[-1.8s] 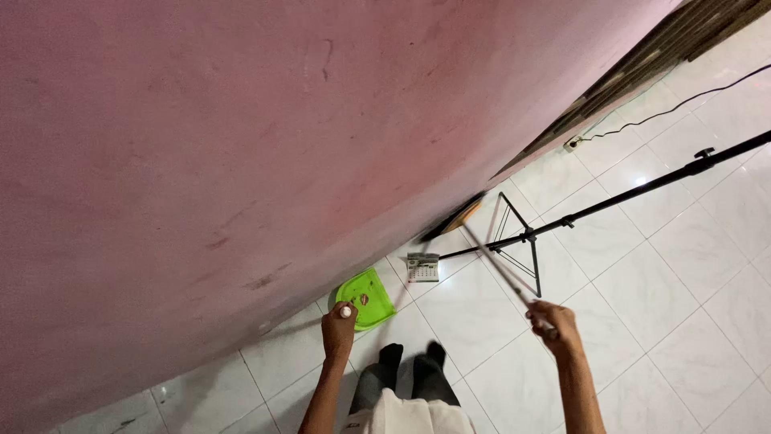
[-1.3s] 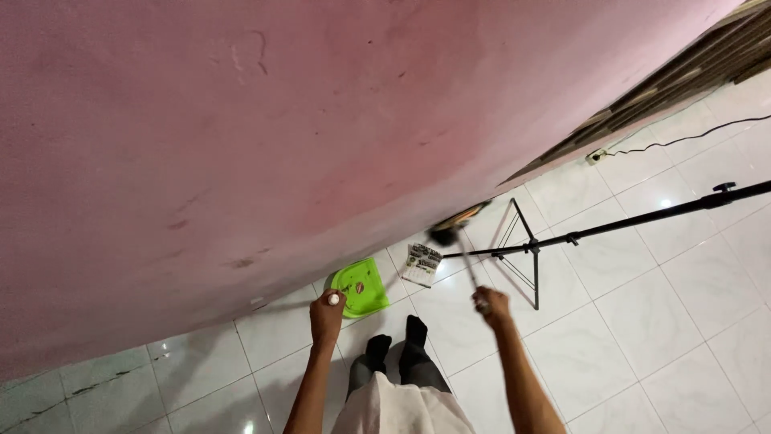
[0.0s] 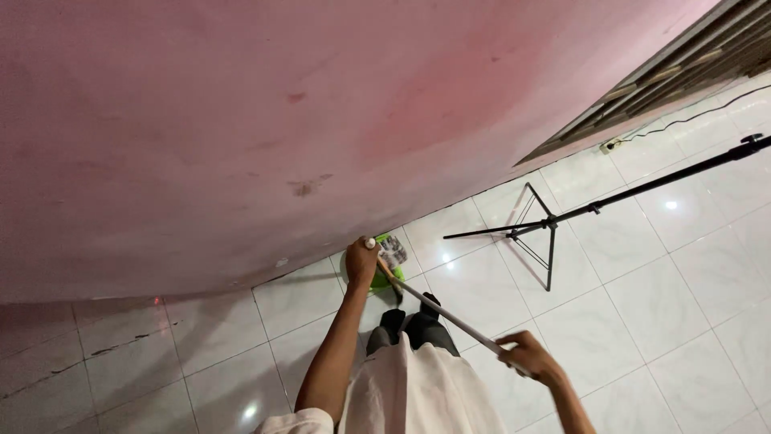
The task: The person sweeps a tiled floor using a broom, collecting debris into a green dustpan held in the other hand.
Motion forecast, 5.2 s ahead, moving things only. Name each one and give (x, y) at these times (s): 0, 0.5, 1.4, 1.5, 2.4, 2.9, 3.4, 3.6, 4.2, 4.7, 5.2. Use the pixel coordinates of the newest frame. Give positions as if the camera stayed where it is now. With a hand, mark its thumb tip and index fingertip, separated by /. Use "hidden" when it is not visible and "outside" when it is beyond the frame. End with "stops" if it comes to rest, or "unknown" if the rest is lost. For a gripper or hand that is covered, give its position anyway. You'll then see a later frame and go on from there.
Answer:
black-bristled broom with white handle: (393, 278) (442, 237) (373, 253) (347, 262) (404, 239) (438, 291) (327, 260) (327, 264) (431, 346) (428, 320) (443, 377)
green long-handled dustpan: (383, 268) (346, 247) (336, 253) (328, 260) (312, 262) (331, 255) (328, 265) (333, 270) (405, 295) (411, 295) (411, 328)
printed paper scrap: (392, 252) (351, 243) (342, 253) (338, 254) (312, 263) (331, 255) (339, 266) (343, 271) (409, 297) (416, 300) (413, 332)
left hand: (378, 244)/(372, 242) (331, 238)/(329, 239) (336, 234)/(331, 233) (331, 231)/(328, 234) (294, 239)/(292, 242) (321, 234)/(319, 236) (336, 241)/(329, 242) (343, 245)/(336, 247) (421, 283)/(414, 278) (423, 287)/(418, 282) (425, 321)/(420, 314)
right hand: (501, 356)/(497, 345) (460, 323)/(465, 317) (421, 330)/(425, 318) (411, 337)/(413, 325) (428, 302)/(429, 307) (416, 380)/(424, 377) (336, 370)/(342, 360) (323, 402)/(334, 394) (362, 406)/(372, 408) (353, 378)/(363, 381) outside

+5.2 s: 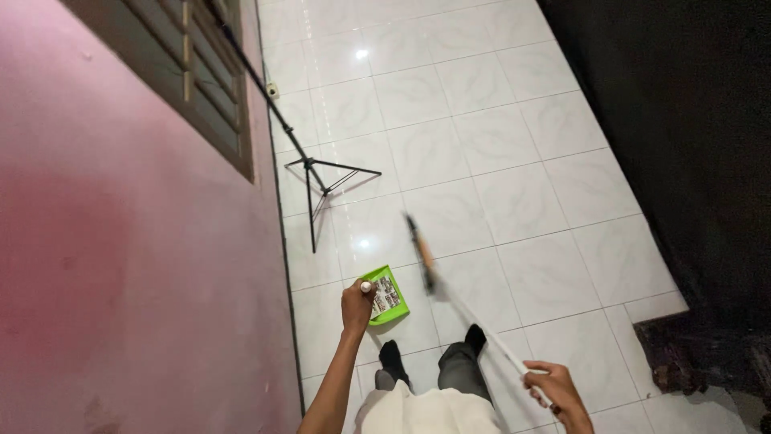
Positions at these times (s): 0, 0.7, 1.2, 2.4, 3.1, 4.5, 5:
black-bristled broom with white handle: (425, 259) (463, 284) (517, 235) (442, 185) (436, 248) (565, 231) (470, 227)
green long-handled dustpan: (382, 297) (421, 289) (417, 266) (400, 219) (423, 265) (507, 261) (494, 247)
printed paper scrap: (383, 295) (424, 286) (419, 265) (401, 219) (423, 263) (512, 263) (498, 246)
left hand: (374, 284)/(369, 288) (412, 268)/(406, 273) (401, 245)/(396, 253) (382, 205)/(379, 210) (412, 235)/(407, 239) (506, 240)/(499, 243) (490, 235)/(482, 238)
right hand: (527, 379)/(525, 366) (526, 358)/(522, 353) (563, 310)/(561, 308) (491, 249)/(491, 238) (505, 314)/(503, 302) (616, 300)/(614, 299) (566, 321)/(558, 315)

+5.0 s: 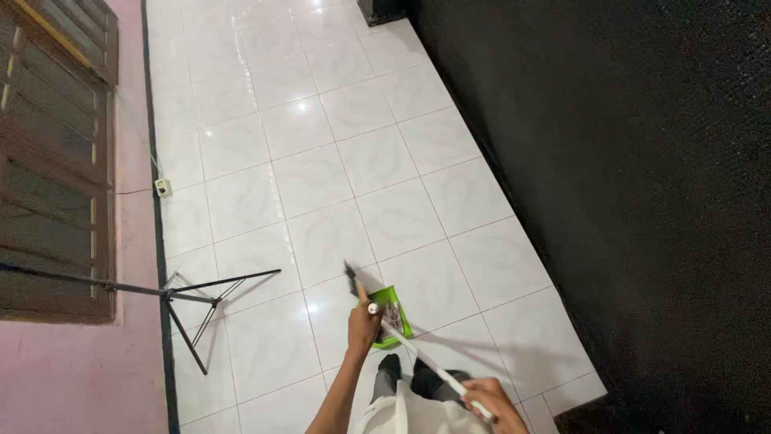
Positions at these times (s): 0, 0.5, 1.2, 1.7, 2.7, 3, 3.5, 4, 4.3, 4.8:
black-bristled broom with white handle: (364, 298) (475, 267) (449, 265) (432, 224) (541, 239) (505, 249) (452, 255) (539, 264) (523, 273) (478, 286)
green long-handled dustpan: (387, 318) (399, 282) (409, 282) (421, 264) (458, 263) (462, 265) (459, 269) (463, 270) (470, 291) (467, 297)
printed paper scrap: (390, 317) (408, 282) (416, 282) (422, 264) (466, 265) (473, 268) (468, 269) (464, 271) (474, 292) (466, 274)
left hand: (381, 307)/(375, 310) (403, 277)/(397, 279) (409, 271)/(402, 274) (413, 255)/(407, 257) (462, 247)/(455, 250) (470, 248)/(461, 251) (450, 251)/(445, 251) (454, 263)/(449, 262) (465, 281)/(460, 283) (470, 277)/(464, 279)
right hand: (462, 394)/(458, 385) (496, 350)/(495, 351) (489, 344)/(489, 337) (541, 329)/(535, 319) (584, 307)/(582, 309) (533, 301)/(535, 305) (564, 324)/(555, 321) (584, 329)/(580, 333) (604, 347)/(600, 341) (549, 346)/(546, 352)

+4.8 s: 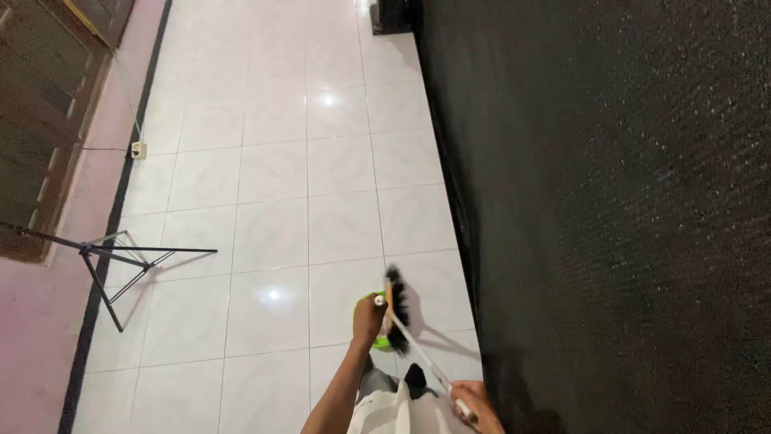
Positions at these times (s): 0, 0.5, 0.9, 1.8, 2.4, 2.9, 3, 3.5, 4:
black-bristled broom with white handle: (395, 312) (437, 230) (450, 249) (411, 227) (431, 189) (455, 205) (445, 211) (465, 176) (401, 215)
green long-handled dustpan: (378, 322) (373, 277) (372, 252) (374, 249) (392, 220) (396, 209) (395, 212) (392, 210) (382, 220)
printed paper scrap: (380, 299) (374, 279) (375, 252) (382, 248) (394, 220) (399, 209) (398, 212) (395, 210) (391, 218)
left hand: (385, 302)/(380, 303) (352, 260)/(347, 268) (362, 243)/(358, 245) (380, 224)/(373, 227) (381, 202)/(377, 204) (386, 182)/(381, 186) (383, 181)/(378, 184) (379, 187)/(375, 191) (383, 194)/(379, 199)
right hand: (449, 388)/(447, 392) (509, 334)/(508, 322) (471, 306)/(471, 309) (445, 284)/(442, 290) (498, 252)/(497, 256) (469, 241)/(470, 244) (472, 239)/(473, 243) (501, 232)/(507, 237) (464, 250)/(462, 251)

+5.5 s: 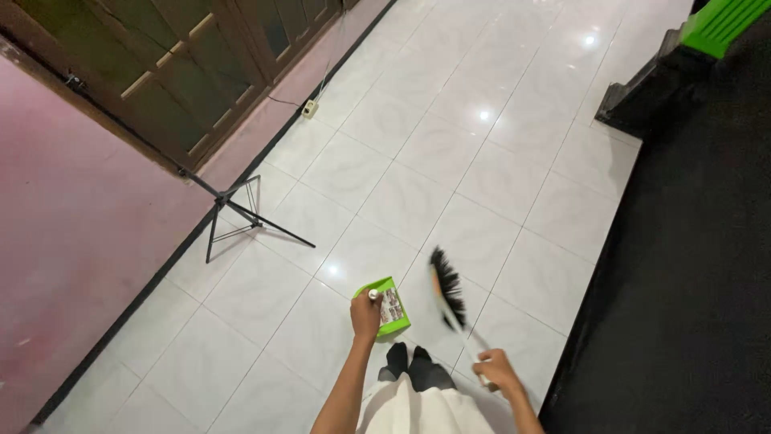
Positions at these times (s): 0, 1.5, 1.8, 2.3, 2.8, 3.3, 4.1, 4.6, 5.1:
black-bristled broom with white handle: (443, 293) (398, 252) (408, 227) (335, 274) (407, 179) (399, 190) (369, 234) (330, 140) (256, 97)
green long-handled dustpan: (384, 307) (336, 275) (327, 272) (311, 279) (337, 239) (352, 221) (350, 212) (321, 188) (299, 147)
printed paper scrap: (390, 306) (337, 273) (332, 270) (335, 252) (338, 235) (357, 217) (353, 210) (321, 186) (299, 146)
left hand: (382, 295)/(374, 296) (325, 258)/(321, 263) (326, 259)/(320, 263) (321, 263)/(315, 263) (343, 237)/(340, 240) (342, 215)/(339, 218) (331, 205)/(331, 210) (310, 187)/(312, 195) (300, 156)/(303, 163)
right hand: (472, 367)/(478, 356) (477, 310)/(479, 301) (435, 300)/(444, 292) (420, 317)/(419, 312) (461, 225)/(465, 216) (487, 177)/(485, 178) (447, 201)/(441, 203) (415, 136)/(411, 133) (310, 89)/(308, 86)

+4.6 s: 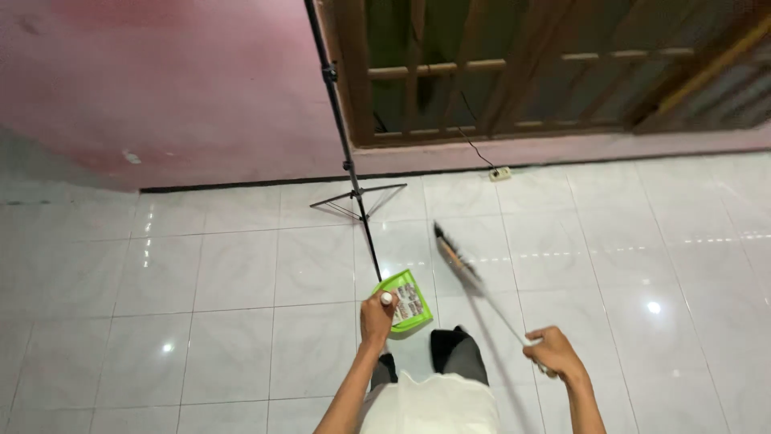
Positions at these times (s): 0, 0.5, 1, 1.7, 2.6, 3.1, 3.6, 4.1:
black-bristled broom with white handle: (458, 262) (445, 168) (460, 172) (431, 257) (496, 210) (479, 195) (444, 203) (556, 239)
green long-handled dustpan: (402, 304) (425, 252) (413, 239) (411, 238) (428, 213) (422, 210) (427, 211) (443, 237)
printed paper scrap: (405, 303) (426, 252) (414, 237) (415, 231) (432, 213) (424, 210) (425, 215) (443, 237)
left hand: (395, 294)/(391, 300) (418, 261)/(414, 266) (408, 240)/(405, 248) (405, 227)/(401, 228) (420, 200)/(418, 200) (419, 194)/(416, 194) (422, 197)/(419, 198) (426, 236)/(424, 231)
right hand: (529, 351)/(530, 338) (490, 206)/(492, 199) (538, 208)/(534, 201) (523, 285)/(515, 277) (551, 270)/(551, 272) (501, 253)/(504, 256) (542, 283)/(535, 284) (596, 310)/(592, 307)

